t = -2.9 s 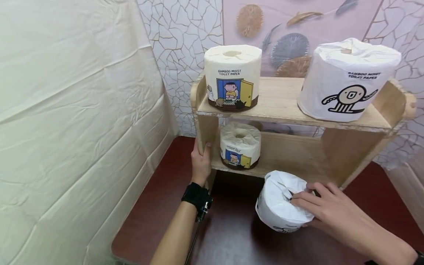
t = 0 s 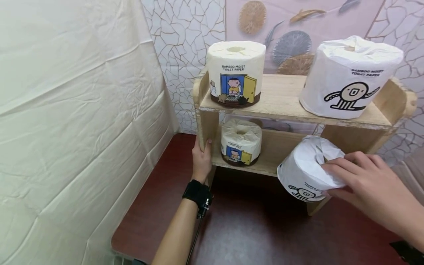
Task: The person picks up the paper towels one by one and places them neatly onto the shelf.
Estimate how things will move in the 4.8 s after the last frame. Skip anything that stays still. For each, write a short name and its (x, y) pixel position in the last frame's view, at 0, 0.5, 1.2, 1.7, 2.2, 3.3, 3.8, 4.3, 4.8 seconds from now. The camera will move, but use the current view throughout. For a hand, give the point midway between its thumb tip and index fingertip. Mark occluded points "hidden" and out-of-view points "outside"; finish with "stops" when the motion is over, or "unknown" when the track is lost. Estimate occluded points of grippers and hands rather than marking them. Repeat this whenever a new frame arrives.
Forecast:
white-wrapped toilet paper roll with black cartoon print: (309, 170) (311, 161) (303, 156) (300, 152) (298, 152) (298, 151) stops
right hand: (327, 178) (323, 169) (310, 156) (303, 149) (300, 148) (309, 140) (312, 150) stops

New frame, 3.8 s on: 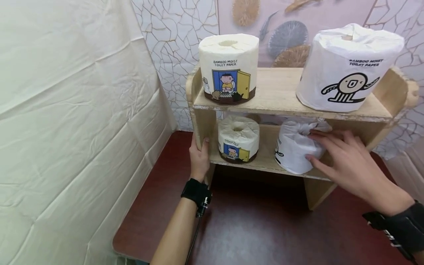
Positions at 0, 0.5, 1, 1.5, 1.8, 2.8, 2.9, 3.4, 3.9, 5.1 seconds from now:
right hand: (310, 145) (309, 145) (308, 145) (307, 148) (305, 146) (299, 144) (298, 145) (295, 143) (290, 141) (309, 147)

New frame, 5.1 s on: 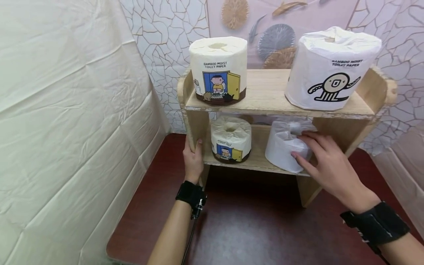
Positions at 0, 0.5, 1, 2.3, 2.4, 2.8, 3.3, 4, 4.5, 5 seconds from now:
right hand: (299, 146) (298, 146) (297, 146) (287, 138) (286, 139) (282, 143) (280, 143) (293, 142) (304, 146) (304, 148)

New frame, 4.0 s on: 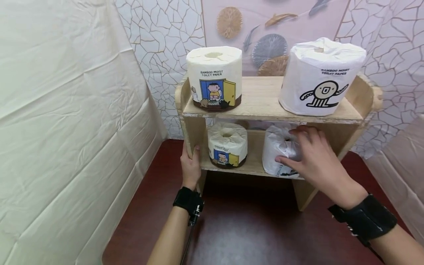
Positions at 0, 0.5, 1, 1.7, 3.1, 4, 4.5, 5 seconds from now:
right hand: (287, 146) (298, 150) (298, 152) (296, 152) (289, 144) (277, 149) (275, 144) (299, 133)

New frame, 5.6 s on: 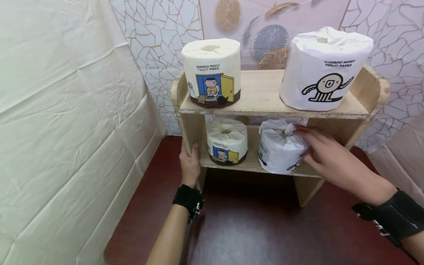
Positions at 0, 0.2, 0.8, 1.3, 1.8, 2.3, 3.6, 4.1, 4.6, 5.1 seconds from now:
right hand: (302, 142) (299, 145) (298, 144) (299, 145) (301, 145) (298, 145) (294, 145) (294, 145) (292, 145) (292, 142)

